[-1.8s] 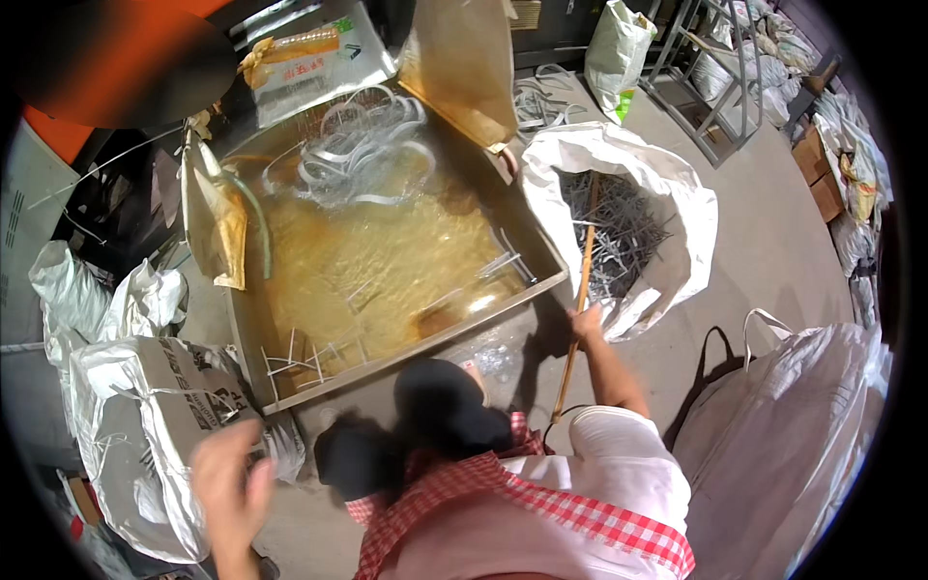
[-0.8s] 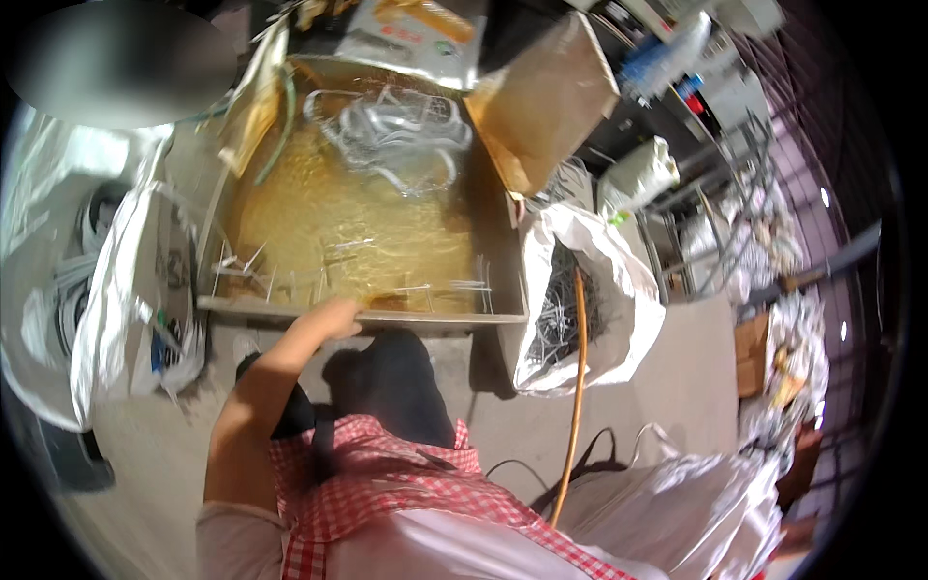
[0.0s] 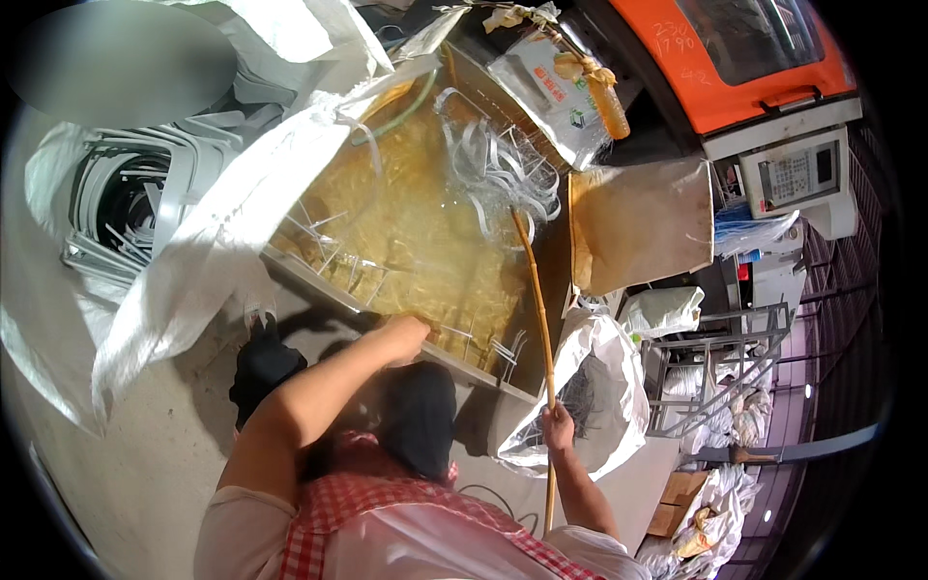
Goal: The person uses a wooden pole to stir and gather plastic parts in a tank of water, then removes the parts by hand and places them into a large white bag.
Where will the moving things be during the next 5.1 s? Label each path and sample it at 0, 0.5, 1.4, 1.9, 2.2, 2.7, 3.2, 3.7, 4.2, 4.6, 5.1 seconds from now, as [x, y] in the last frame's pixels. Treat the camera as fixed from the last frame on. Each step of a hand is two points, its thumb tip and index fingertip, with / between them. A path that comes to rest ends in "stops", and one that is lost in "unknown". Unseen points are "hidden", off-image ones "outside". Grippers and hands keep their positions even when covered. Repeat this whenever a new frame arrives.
long wooden pole: [548, 362] [558, 325] [596, 259] [624, 326] [669, 277] [563, 218] [592, 259] [626, 341] [608, 391] [597, 403] [568, 306]
right hand: [544, 413]/[546, 407] [554, 355]/[554, 352] [602, 270]/[587, 247] [662, 356]/[654, 332] [713, 347]/[713, 312] [545, 199]/[546, 206] [594, 268]/[577, 239] [657, 373]/[649, 344] [658, 449]/[655, 423] [636, 467]/[637, 445] [563, 364]/[569, 343]

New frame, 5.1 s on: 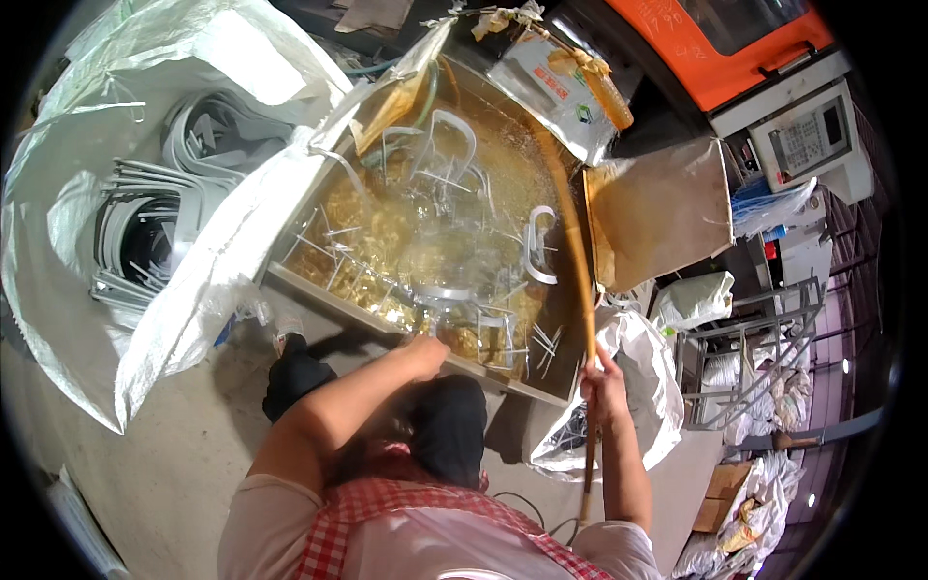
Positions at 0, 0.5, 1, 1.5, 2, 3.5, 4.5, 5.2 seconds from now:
long wooden pole: [587, 304] [558, 317] [560, 370] [596, 286] [547, 289] [617, 410] [569, 259] [584, 298]
right hand: [586, 365]/[592, 343] [601, 417]/[601, 397] [601, 443]/[601, 422] [609, 360]/[613, 341] [558, 328]/[558, 311] [632, 491]/[636, 475] [580, 309]/[584, 290] [590, 314]/[580, 283]

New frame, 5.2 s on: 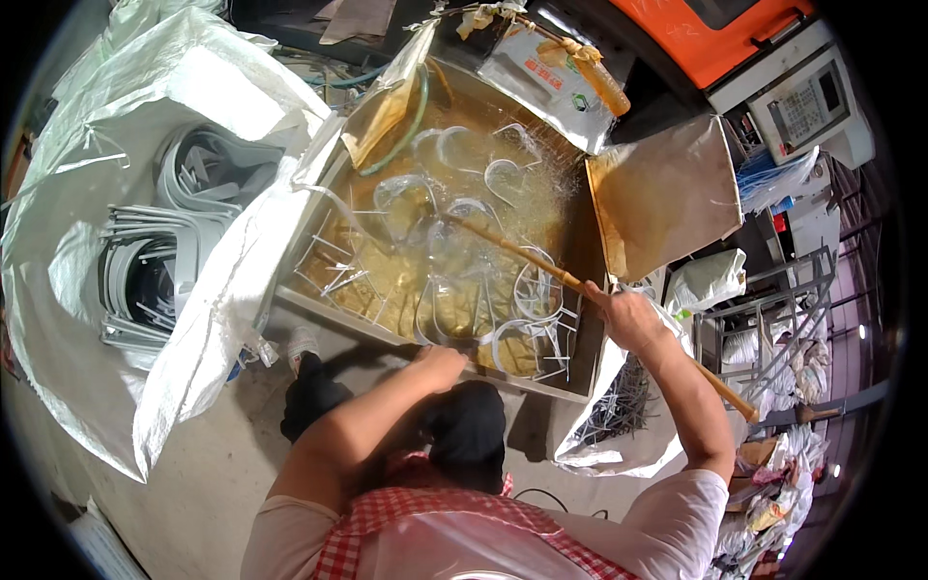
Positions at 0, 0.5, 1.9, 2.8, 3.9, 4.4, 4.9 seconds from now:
long wooden pole: [597, 297] [635, 330] [659, 466] [641, 388] stops
bunch of curved gray plastic parts: hidden hidden hidden [512, 333] [406, 287] [409, 273] [433, 302]
left hand: [453, 378]/[453, 367] [454, 382]/[455, 368] [439, 386]/[444, 365] [438, 380]/[440, 364] [438, 289]/[435, 281] [420, 330]/[419, 322] [421, 359]/[410, 350]
right hand: [604, 312]/[592, 282] [680, 402]/[679, 379] [638, 530]/[637, 540] [519, 364]/[521, 353] [450, 294]/[439, 276] [452, 230]/[436, 237] [543, 195]/[529, 199]

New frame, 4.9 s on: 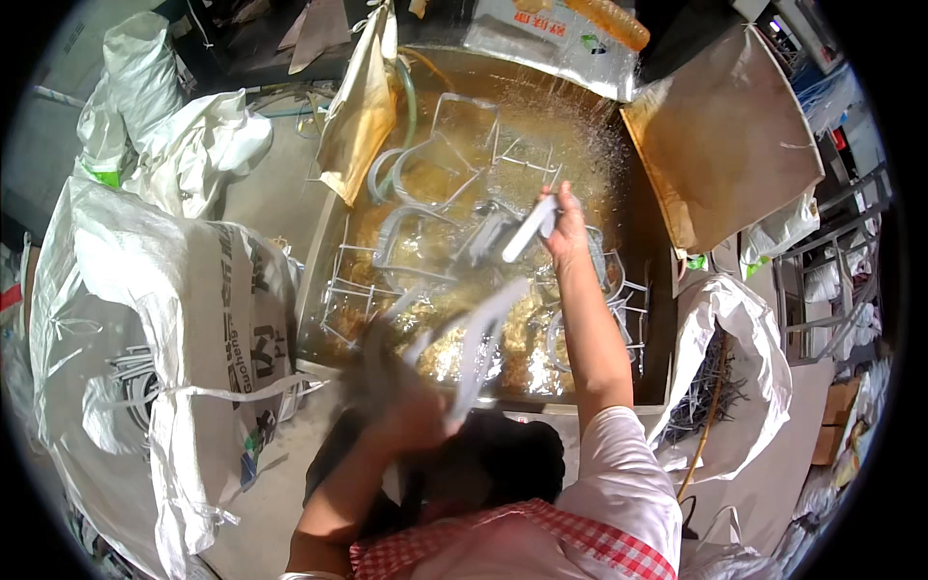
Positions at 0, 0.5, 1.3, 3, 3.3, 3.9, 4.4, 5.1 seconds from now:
bunch of curved gray plastic parts: [457, 348] [496, 258] [450, 379] [449, 309] [526, 356] [516, 305] stops
bunch of curved gray plastic parts: hidden hidden hidden [587, 331] [587, 331] [558, 323] [522, 338] [489, 325]
left hand: [452, 417]/[439, 408] [481, 339]/[471, 333] [448, 402]/[498, 361] [429, 327]/[416, 301] [458, 335]/[468, 309] [507, 346]/[523, 336] [519, 378]/[511, 370] [501, 327]/[502, 312]
right hand: [566, 180]/[551, 188] [514, 326]/[519, 310] [476, 323]/[457, 286] [744, 354]/[748, 353] [677, 374]/[689, 356] [547, 369]/[543, 353] [600, 341]/[590, 343] [556, 338]/[570, 316]

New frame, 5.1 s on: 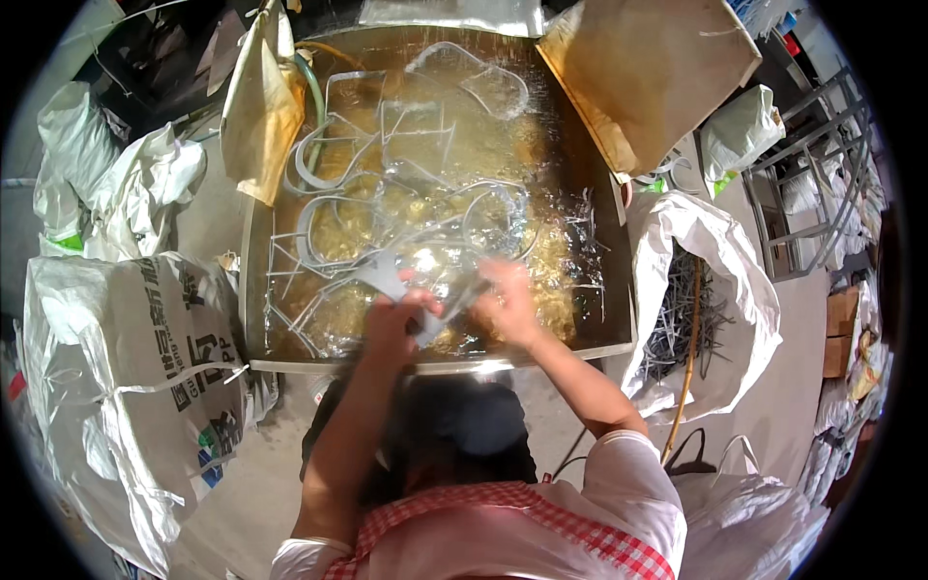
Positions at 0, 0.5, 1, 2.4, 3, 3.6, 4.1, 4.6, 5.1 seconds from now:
bunch of curved gray plastic parts: [413, 290] [397, 258] [452, 249] [428, 311] [406, 200] [389, 189] [511, 198] hidden [116, 316]
left hand: [418, 290]/[421, 274] [449, 310]/[440, 297] [477, 296]/[476, 280] [403, 343]/[450, 320] [398, 270]/[371, 248] [388, 268]/[365, 246] [401, 319]/[322, 250] unknown
right hand: [486, 291]/[501, 265] [533, 246]/[544, 250] [544, 257]/[556, 240] [432, 265]/[404, 239] [457, 216]/[458, 195] [527, 292]/[519, 288] [534, 277]/[552, 216] [63, 315]/[48, 206] [89, 220]/[88, 218]

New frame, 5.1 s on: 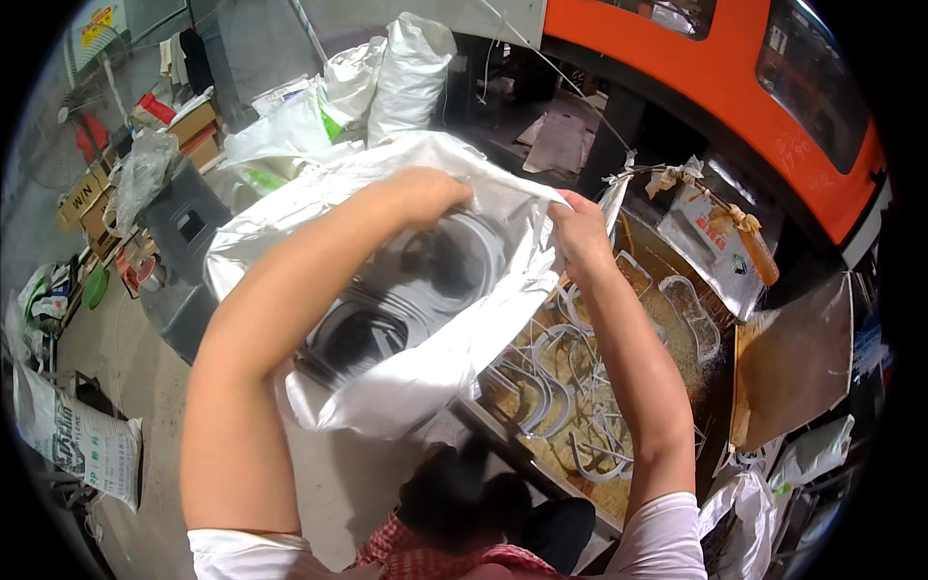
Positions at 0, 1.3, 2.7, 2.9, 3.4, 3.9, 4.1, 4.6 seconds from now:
bunch of curved gray plastic parts: hidden [614, 457] [652, 429] [644, 425] [622, 429] [622, 424] [625, 423] [619, 400]
left hand: [440, 210]/[458, 208] [590, 494]/[588, 479] [641, 411]/[650, 401] [629, 422]/[628, 414] [606, 460]/[615, 442] [606, 461]/[611, 452] [611, 457]/[613, 450] [594, 419]/[603, 423]
right hand: [546, 206]/[536, 199] [622, 456]/[621, 487] [645, 443]/[663, 429] [632, 441]/[655, 428] [659, 430]/[653, 431] [690, 418]/[687, 409] [679, 434]/[662, 433] [661, 415]/[658, 409]

